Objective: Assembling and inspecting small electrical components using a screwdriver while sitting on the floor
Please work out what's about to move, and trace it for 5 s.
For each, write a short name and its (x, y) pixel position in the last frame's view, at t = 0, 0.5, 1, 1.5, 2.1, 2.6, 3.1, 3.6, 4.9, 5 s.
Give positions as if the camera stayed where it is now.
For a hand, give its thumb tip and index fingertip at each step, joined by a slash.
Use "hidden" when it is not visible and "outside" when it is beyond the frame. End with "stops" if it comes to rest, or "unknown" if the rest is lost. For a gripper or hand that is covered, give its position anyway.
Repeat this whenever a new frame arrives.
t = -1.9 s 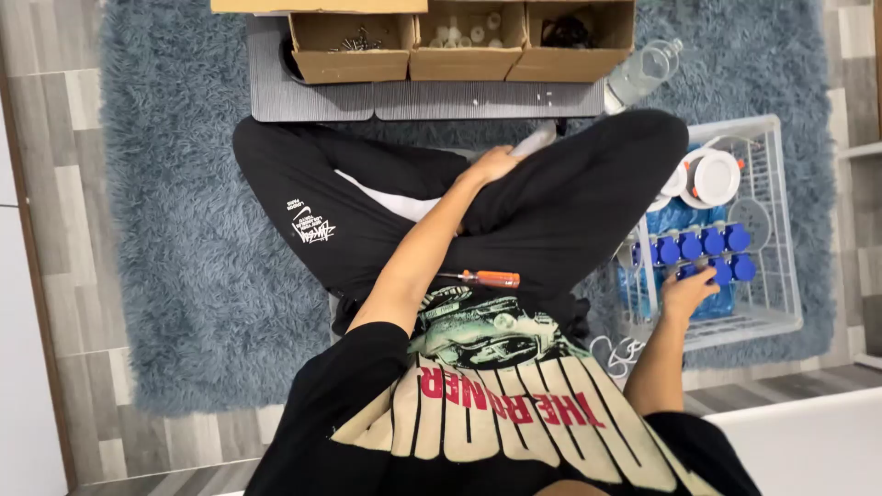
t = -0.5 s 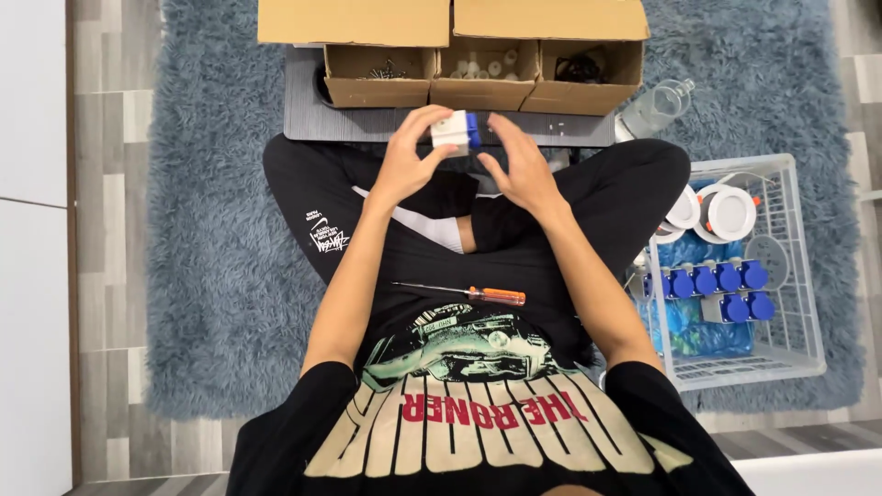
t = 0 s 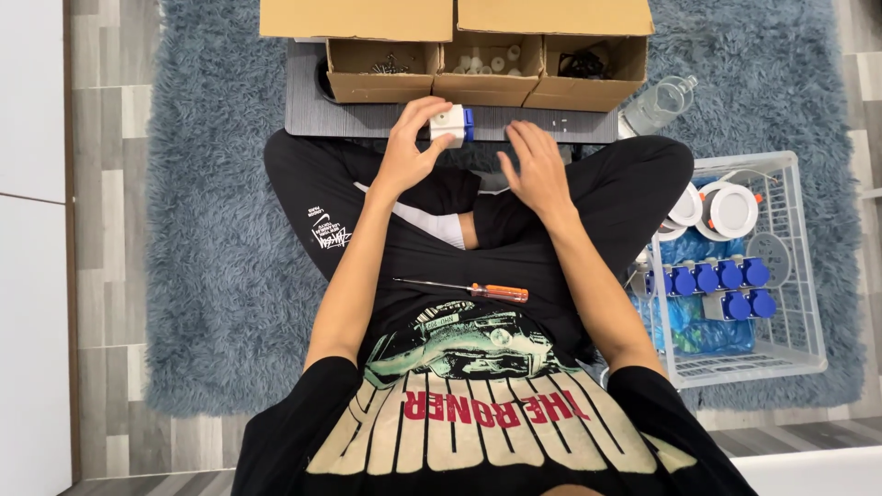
left hand: (455, 136)/(452, 105) (448, 121)/(452, 109) (457, 117)/(455, 111) (461, 113)/(452, 114) (458, 116)/(451, 92) (462, 117)/(436, 120) (448, 126)/(443, 109) (465, 124)/(451, 112) (474, 130)/(471, 103) (470, 127)/(463, 106)
right hand: (498, 151)/(506, 125) (501, 138)/(509, 116) (448, 141)/(463, 102) (448, 141)/(466, 101) (454, 146)/(469, 103) (451, 147)/(469, 104) (452, 145)/(470, 102) (455, 144)/(471, 102) (463, 145)/(470, 100) (464, 149)/(477, 97)

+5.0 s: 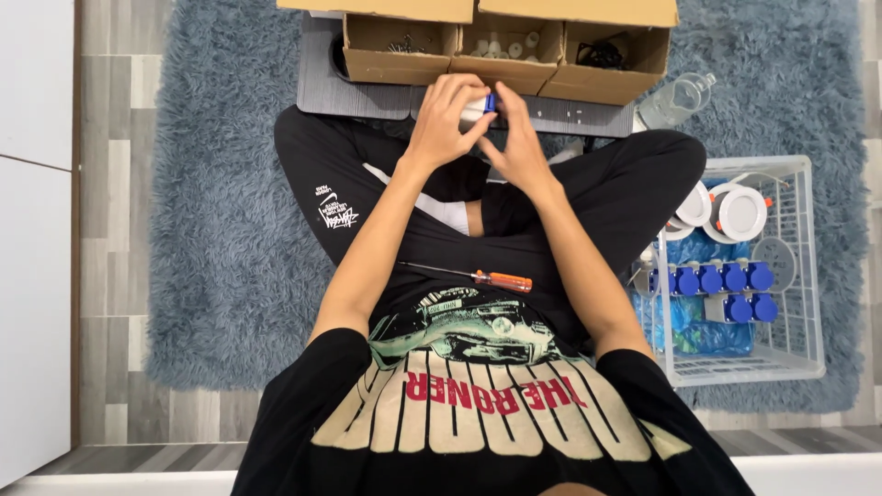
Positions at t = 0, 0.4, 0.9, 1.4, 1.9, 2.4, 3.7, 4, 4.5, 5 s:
orange-handled screwdriver: (482, 277) (484, 275) (509, 256) (571, 152) (572, 140) stops
left hand: (491, 115)/(485, 94) (486, 119)/(485, 91) (485, 119)/(482, 92) (485, 119)/(481, 91) (484, 121)/(481, 92) (484, 119)/(479, 91) (476, 129)/(475, 99) stops
right hand: (481, 138)/(500, 85) (504, 274)/(504, 271) (535, 258)/(532, 251) (612, 155)/(612, 152) (614, 142)/(614, 141) (608, 141)/(605, 146) (594, 144)/(586, 140) (592, 141)/(593, 133) (599, 135)/(589, 145) (601, 126)/(587, 138)

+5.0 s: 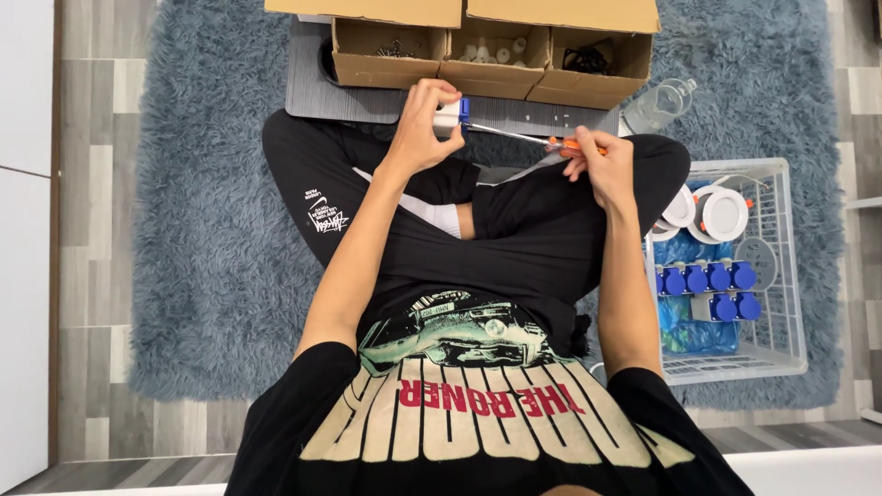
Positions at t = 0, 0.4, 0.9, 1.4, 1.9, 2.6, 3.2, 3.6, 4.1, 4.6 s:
orange-handled screwdriver: (549, 142) (552, 138) (554, 139) (552, 144) (553, 137) (558, 137) (567, 130) (566, 126) (559, 131) (549, 146)
left hand: (457, 130)/(455, 100) (459, 131)/(457, 101) (460, 131)/(456, 102) (460, 129)/(457, 99) (460, 128)/(456, 97) (467, 115)/(466, 87) (419, 47)/(421, 42) (437, 80)/(434, 81) (458, 125)/(458, 82) (457, 138)/(460, 110)
right hand: (581, 129)/(567, 141) (580, 137)/(574, 131) (576, 145)/(580, 136) (580, 139)/(577, 143) (574, 151)/(582, 131) (591, 137)/(588, 137) (603, 133)/(598, 130) (596, 138)/(598, 126) (599, 137)/(596, 130) (588, 145)/(585, 143)

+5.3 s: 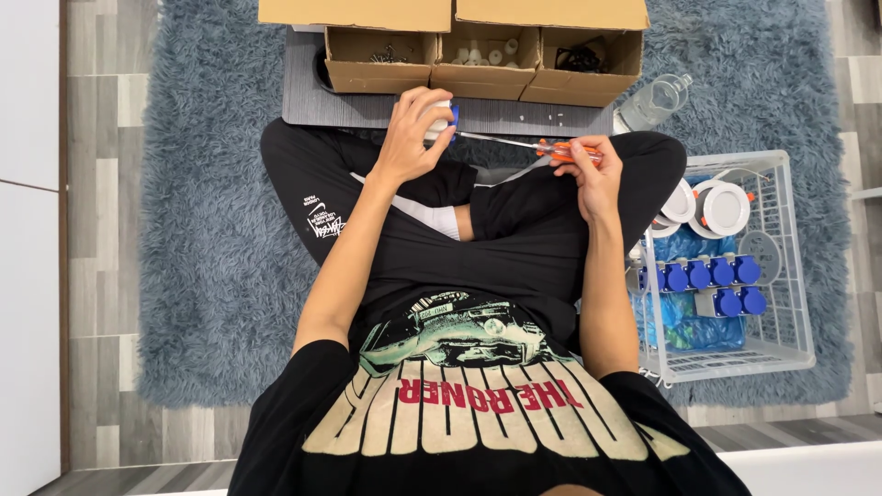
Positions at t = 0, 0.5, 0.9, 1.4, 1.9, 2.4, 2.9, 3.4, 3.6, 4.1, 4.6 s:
left hand: (453, 129)/(451, 120) (456, 129)/(450, 120) (453, 128)/(451, 114) (450, 126)/(452, 112) (445, 135)/(452, 111) (444, 136)/(451, 113) (445, 133)/(454, 106) stops
right hand: (575, 145)/(575, 144) (575, 143)/(574, 143) (565, 144)/(559, 150) (568, 131)/(555, 146) (568, 131)/(552, 141) (563, 135)/(551, 139) (565, 146)/(567, 132) (568, 138)/(560, 139) (567, 145)/(567, 137) (562, 140)/(565, 133) (564, 135)/(567, 126)

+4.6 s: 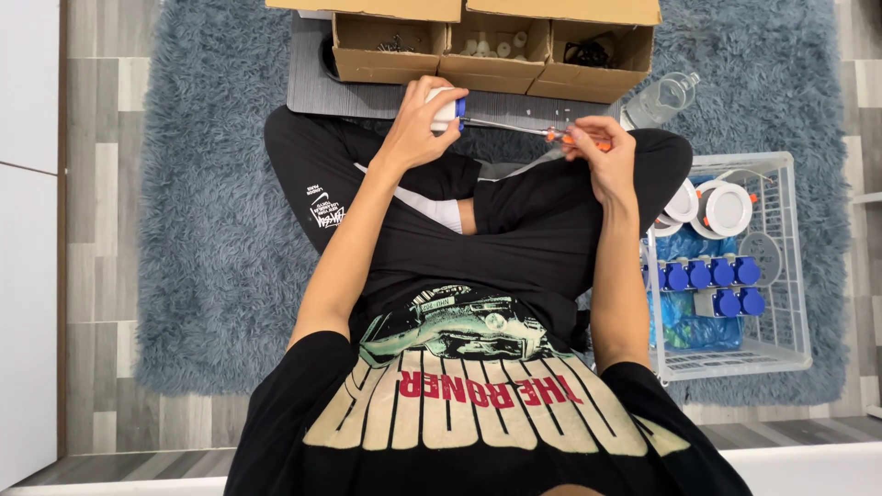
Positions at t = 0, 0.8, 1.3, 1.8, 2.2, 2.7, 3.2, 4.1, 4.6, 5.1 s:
orange-handled screwdriver: (547, 134) (546, 133) (548, 133) (549, 133) (550, 132) (551, 138) (551, 139) (557, 138) (564, 134) (572, 128)
left hand: (456, 123)/(464, 93) (456, 124)/(465, 94) (457, 125)/(465, 94) (457, 125)/(466, 96) (459, 125)/(466, 97) (459, 127)/(467, 99) (459, 129)/(467, 100) (464, 126)/(470, 101) (471, 105)/(473, 100) (428, 51)/(422, 56)
right hand: (574, 131)/(577, 122) (582, 120)/(568, 127) (578, 137)/(577, 132) (583, 122)/(572, 134) (581, 137)/(584, 125) (581, 133)/(579, 126) (583, 130)/(577, 128) (588, 133)/(586, 132) (602, 132)/(596, 130) (608, 132)/(603, 127)

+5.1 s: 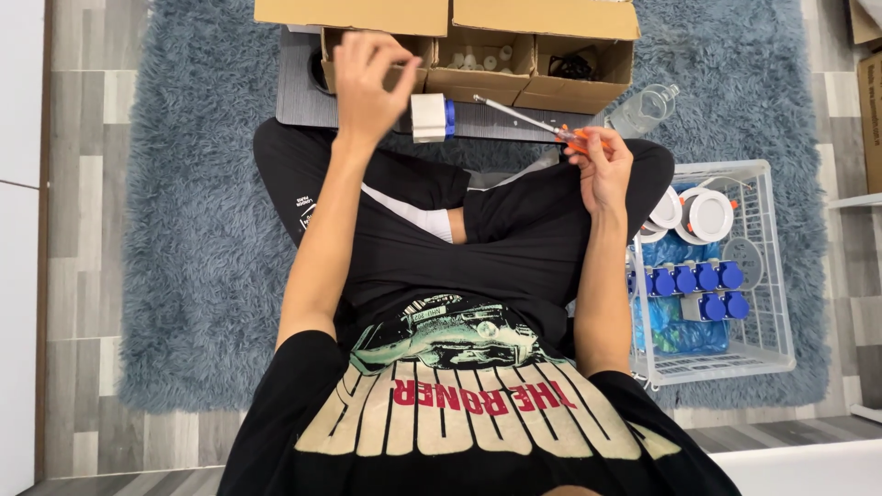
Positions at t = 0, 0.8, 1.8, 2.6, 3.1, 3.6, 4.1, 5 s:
orange-handled screwdriver: (558, 131) (541, 136) (537, 137) (537, 139) (538, 142) (536, 144) (531, 147) (545, 149)
left hand: (415, 56)/(408, 61) (447, 134)/(447, 101) (451, 125)/(451, 116) (453, 127)/(452, 119) (454, 129)/(456, 120) (449, 131)/(455, 122) (445, 134)/(451, 125) (455, 130)/(454, 120)
right hand: (594, 134)/(588, 129) (586, 139)/(581, 132) (581, 139)/(575, 133) (580, 140)/(575, 134) (579, 141)/(572, 137) (562, 146)/(562, 140) (563, 140)/(554, 141) (575, 141)/(568, 146)

